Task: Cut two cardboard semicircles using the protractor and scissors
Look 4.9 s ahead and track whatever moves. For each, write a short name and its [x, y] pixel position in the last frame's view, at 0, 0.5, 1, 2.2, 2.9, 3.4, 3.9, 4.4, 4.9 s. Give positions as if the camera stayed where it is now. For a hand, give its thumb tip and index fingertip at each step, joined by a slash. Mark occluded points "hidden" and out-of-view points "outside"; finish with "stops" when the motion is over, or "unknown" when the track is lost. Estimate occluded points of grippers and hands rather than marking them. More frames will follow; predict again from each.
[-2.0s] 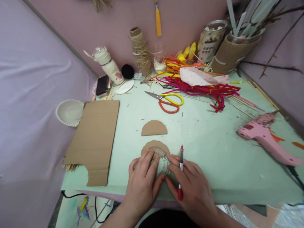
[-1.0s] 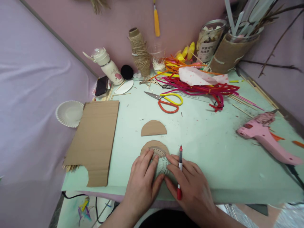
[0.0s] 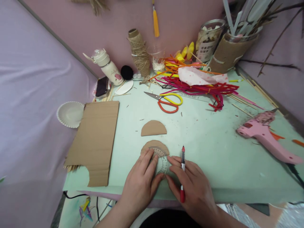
clear plastic protractor: [161, 162] [160, 162] [160, 162] [160, 162] [159, 162] [159, 162] [159, 162] [160, 161] [156, 155]
red pen: [183, 174] [182, 174] [183, 174] [180, 168] stops
right hand: [172, 173]/[168, 169] [172, 172]/[168, 169] [172, 173]/[168, 169] [170, 167]/[168, 163] stops

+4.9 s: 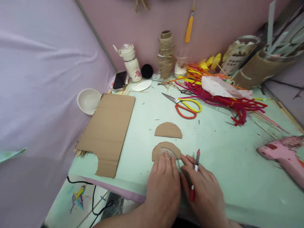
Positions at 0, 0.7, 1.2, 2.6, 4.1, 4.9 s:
clear plastic protractor: [169, 156] [170, 157] [170, 157] [174, 166] [172, 164] [174, 163]
left hand: [174, 171]/[173, 156] [174, 171]/[174, 156] [176, 172]/[174, 156] [163, 170]/[171, 154] [164, 170]/[171, 157] [168, 169]/[172, 157]

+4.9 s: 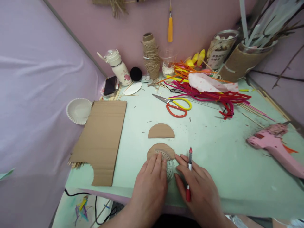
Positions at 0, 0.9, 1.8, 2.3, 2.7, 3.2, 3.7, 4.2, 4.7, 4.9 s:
clear plastic protractor: [168, 165] [168, 164] [169, 164] [170, 164] [169, 164] [169, 164] [169, 165] [168, 177] [198, 153] [208, 135]
red pen: [190, 174] [193, 164] [174, 140] [171, 141] [173, 142] [191, 153] [201, 155] [199, 176] [235, 170] [241, 140]
left hand: [163, 172]/[166, 158] [165, 172]/[166, 158] [163, 171]/[165, 157] [163, 170]/[165, 158] [163, 170]/[165, 157] [163, 170]/[166, 158] [170, 178]/[167, 159] [164, 198]/[168, 182] [159, 191]/[158, 176] [155, 168]/[144, 145]
right hand: [179, 173]/[176, 169] [184, 164]/[176, 156] [167, 137]/[172, 145] [165, 138]/[169, 145] [167, 139]/[172, 145] [181, 148]/[185, 157] [192, 147]/[194, 157] [186, 167]/[182, 165] [204, 158]/[214, 158] [218, 133]/[228, 134]

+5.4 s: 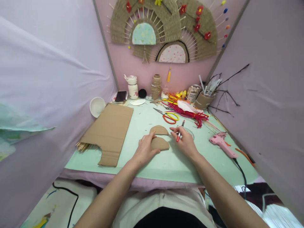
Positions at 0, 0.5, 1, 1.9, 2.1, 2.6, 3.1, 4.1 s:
red pen: [181, 131] [182, 127] [169, 124] [148, 119] [152, 117] stops
bunch of colorful pipe cleaners: [187, 113] [187, 113] [187, 113] [187, 113] [187, 113] [187, 113] [187, 113] [181, 92]
pink patterned cloth: [188, 106] [188, 106] [188, 106] [188, 106] [188, 106] [188, 106] [188, 106] [185, 88]
left hand: [158, 150]/[156, 131] [156, 148]/[155, 130] [162, 139]/[162, 130] [160, 138]/[158, 129] [159, 130]/[159, 124] [157, 126]/[160, 122] [158, 129]/[160, 125] [158, 128]/[162, 125]
right hand: [172, 132]/[174, 134] [176, 130]/[175, 129] [175, 125]/[177, 122] [145, 117]/[146, 114] [144, 107]/[144, 105] [134, 101]/[133, 99] unknown

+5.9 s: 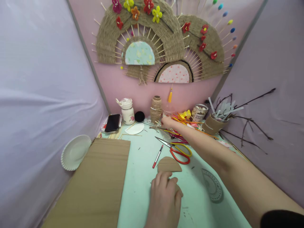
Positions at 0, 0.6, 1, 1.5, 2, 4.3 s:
small bunch of wooden sticks: [162, 129] [158, 174] [143, 177] [142, 177] [140, 176] [141, 157]
left hand: [172, 191]/[180, 184] [156, 166]/[152, 160] [141, 166]/[147, 174] [140, 166]/[146, 175] [138, 167]/[143, 162] [145, 153]/[148, 156]
right hand: [158, 124]/[158, 121] [153, 166]/[153, 167] [132, 129]/[131, 125] [128, 130]/[126, 126] [130, 140]/[131, 137] [169, 118]/[171, 115]

